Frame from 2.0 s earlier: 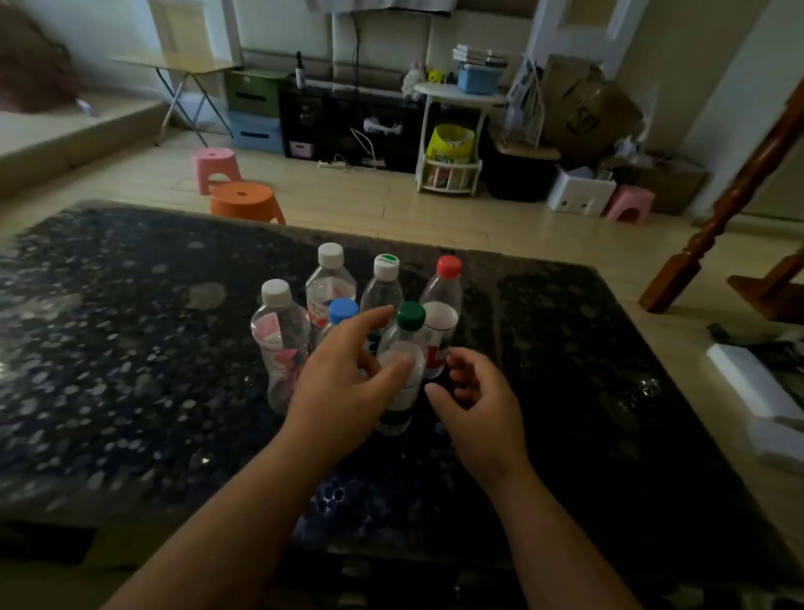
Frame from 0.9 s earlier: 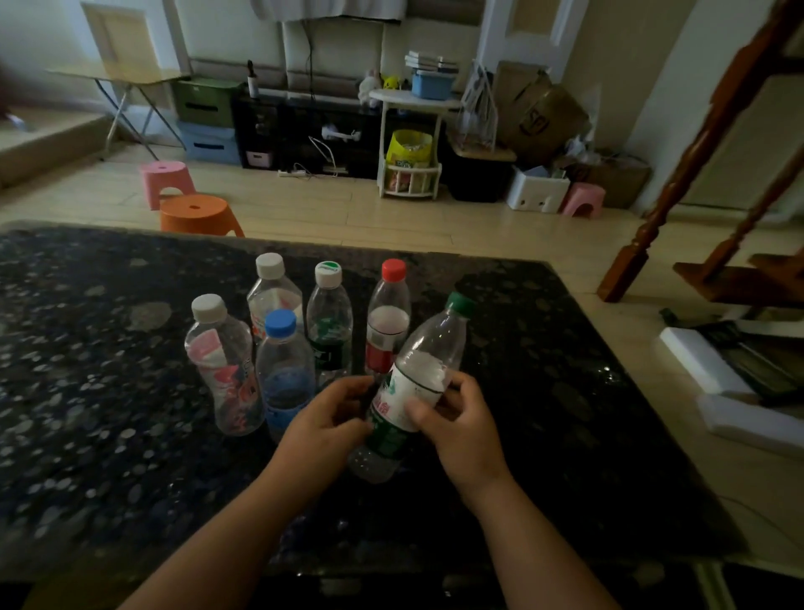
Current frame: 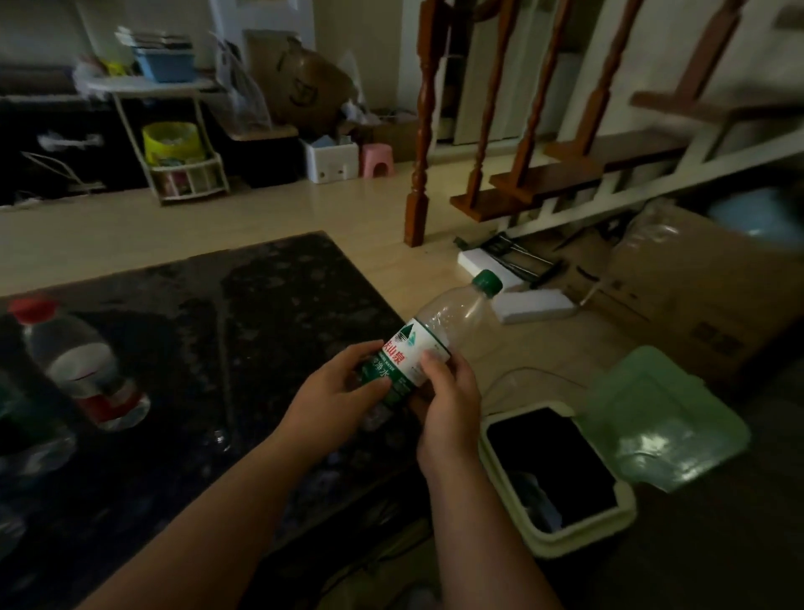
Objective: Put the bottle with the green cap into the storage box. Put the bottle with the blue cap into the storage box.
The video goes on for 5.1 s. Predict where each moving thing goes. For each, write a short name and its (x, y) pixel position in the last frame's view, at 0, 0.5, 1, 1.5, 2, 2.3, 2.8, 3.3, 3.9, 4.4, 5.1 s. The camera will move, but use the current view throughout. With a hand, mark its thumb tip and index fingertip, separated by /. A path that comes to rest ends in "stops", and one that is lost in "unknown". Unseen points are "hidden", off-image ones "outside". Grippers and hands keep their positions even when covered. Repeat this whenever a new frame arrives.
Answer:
bottle with green cap: (421, 348) (553, 390) (583, 417) (536, 446) (549, 454) (543, 447) stops
bottle with blue cap: outside outside outside outside outside outside outside outside outside outside (76, 437)
left hand: (388, 379)/(390, 340) (530, 421)/(529, 388) (558, 447)/(561, 416) (551, 430)/(553, 392) (533, 408)/(525, 366) (494, 373)/(483, 328) (391, 343)/(377, 278) (132, 389)/(112, 316) outside outside (40, 464)/(51, 416)
right hand: (419, 353)/(425, 340) (560, 403)/(560, 387) (581, 431)/(595, 415) (579, 427)/(589, 411) (564, 410)/(571, 390) (530, 373)/(542, 345) (451, 312)/(469, 271) (254, 327)/(277, 280) outside/(1, 374) outside (50, 469)/(97, 391)

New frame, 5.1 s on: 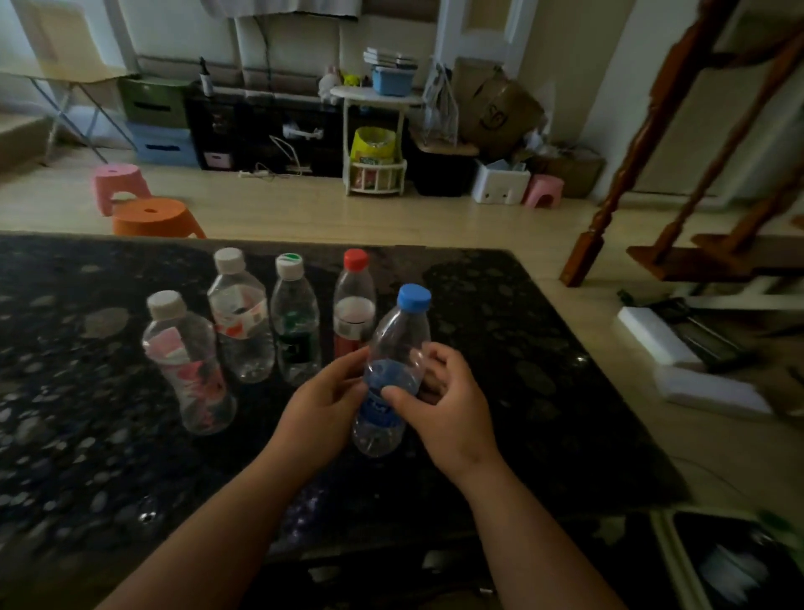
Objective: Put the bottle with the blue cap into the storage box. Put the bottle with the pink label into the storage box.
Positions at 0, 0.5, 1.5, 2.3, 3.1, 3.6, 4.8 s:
bottle with blue cap: (391, 374) (568, 381) outside outside outside stops
left hand: (363, 385)/(373, 350) (559, 392)/(574, 355) outside outside (780, 467)/(774, 425) (710, 409)/(718, 365) (169, 363)/(138, 340)
right hand: (381, 393)/(417, 343) (586, 401)/(620, 354) outside outside outside (775, 430)/(787, 392) (261, 381)/(271, 343)

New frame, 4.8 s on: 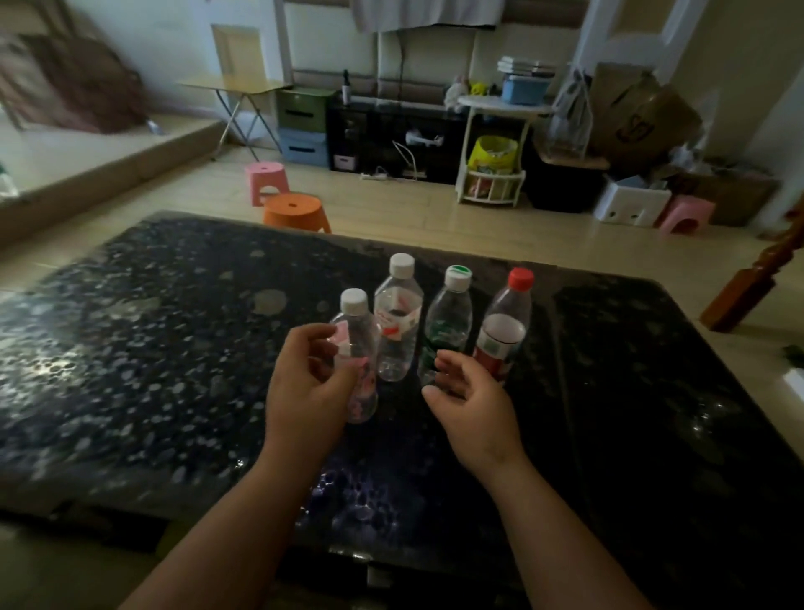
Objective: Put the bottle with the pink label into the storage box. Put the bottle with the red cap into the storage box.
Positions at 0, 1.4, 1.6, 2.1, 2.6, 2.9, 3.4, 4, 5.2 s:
bottle with pink label: (356, 356) (623, 434) (803, 478) outside outside outside outside stops
bottle with red cap: (502, 327) (502, 327) (502, 327) (502, 327) (502, 327) (502, 327) (502, 327) (502, 327) (516, 336)
left hand: (361, 357)/(342, 332) (608, 433)/(615, 403) (771, 476)/(785, 443) outside outside outside outside (718, 454)/(732, 428) (527, 357)/(500, 313)
right hand: (424, 387)/(434, 351) (609, 461)/(619, 408) (775, 506)/(788, 448) outside outside outside outside (765, 470)/(772, 440) (513, 360)/(540, 317)

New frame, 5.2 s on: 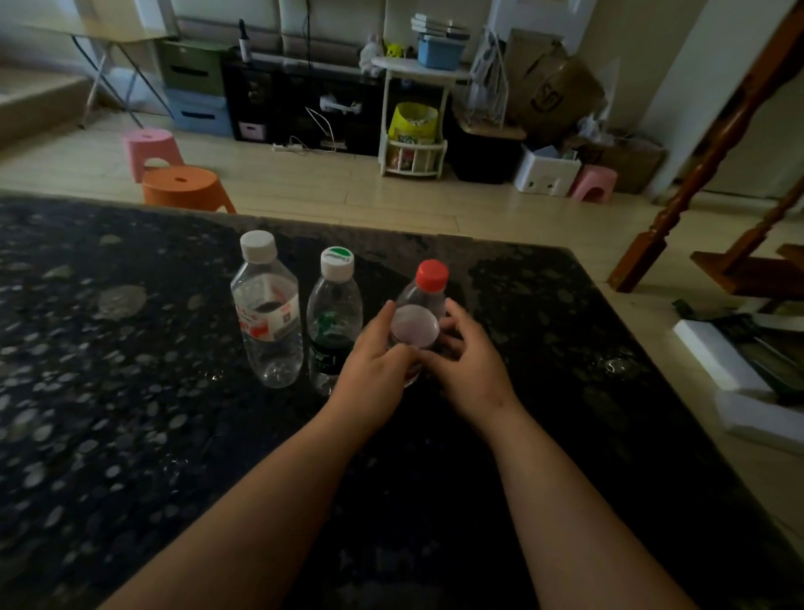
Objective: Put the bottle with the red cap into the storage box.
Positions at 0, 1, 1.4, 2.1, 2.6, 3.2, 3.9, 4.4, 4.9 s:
bottle with red cap: (417, 322) (795, 465) outside outside outside outside stops
left hand: (417, 352)/(392, 298) (728, 446)/(735, 398) outside outside outside outside outside outside (542, 375)/(532, 317)
right hand: (412, 353)/(442, 298) (752, 447)/(799, 394) outside outside outside outside outside outside (590, 390)/(606, 342)

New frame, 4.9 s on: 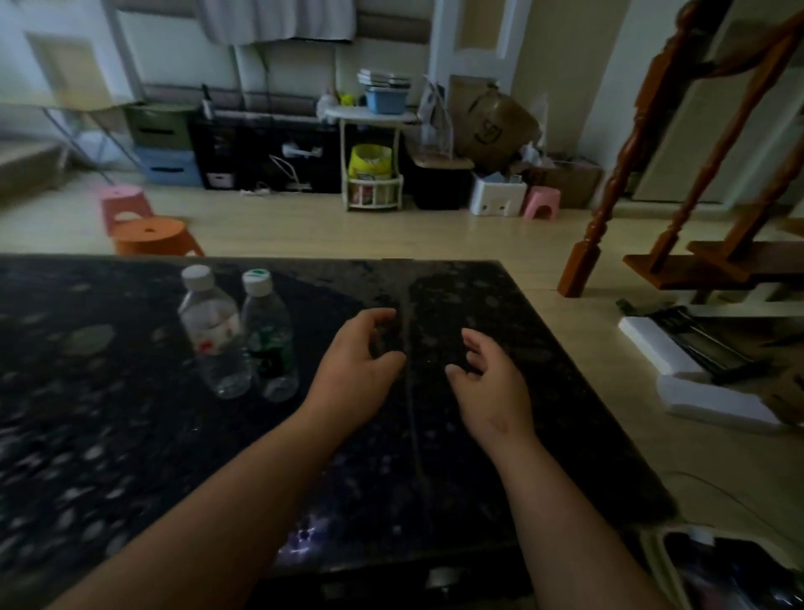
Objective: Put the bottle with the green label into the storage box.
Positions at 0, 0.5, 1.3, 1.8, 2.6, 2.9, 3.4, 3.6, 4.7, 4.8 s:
bottle with dark green label and white-green cap: (269, 337) (269, 337) (288, 337) (333, 351) (596, 389) (698, 423) (798, 551) (792, 601) outside outside
left hand: (402, 348)/(396, 307) (268, 340)/(257, 304) (270, 355)/(261, 306) (327, 346)/(321, 309) (608, 371)/(602, 340) (715, 401)/(709, 371) outside outside (765, 515)/(765, 514) (761, 498)/(764, 493)
right hand: (452, 360)/(465, 324) (323, 353)/(336, 316) (251, 358)/(284, 317) (312, 351)/(341, 313) (601, 380)/(627, 352) (710, 412)/(738, 384) outside outside (798, 549)/(784, 526) outside/(795, 509)

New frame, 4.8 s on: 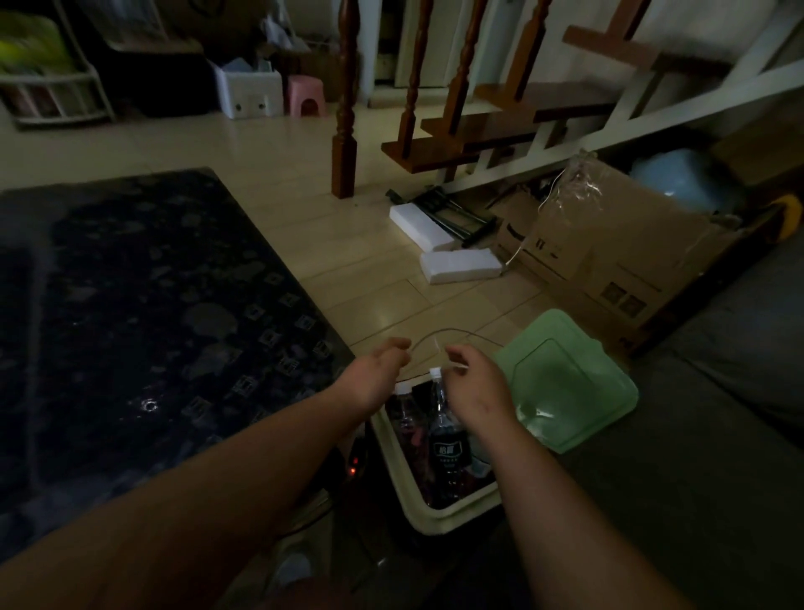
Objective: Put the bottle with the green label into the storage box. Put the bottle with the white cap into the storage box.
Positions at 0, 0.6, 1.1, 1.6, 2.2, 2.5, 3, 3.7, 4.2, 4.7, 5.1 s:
bottle with white cap and red-white label: outside outside outside outside outside outside outside outside (338, 322) (442, 406) (430, 434)
left hand: (406, 350)/(417, 342) (290, 269)/(313, 255) outside/(20, 237) outside outside outside outside outside (326, 314)/(316, 280) (446, 399)/(429, 379) (435, 406)/(417, 392)
right hand: (450, 364)/(446, 344) (366, 296)/(367, 264) (124, 259)/(134, 214) outside outside outside outside outside (323, 338)/(349, 301) (433, 419)/(452, 382) (433, 416)/(438, 404)

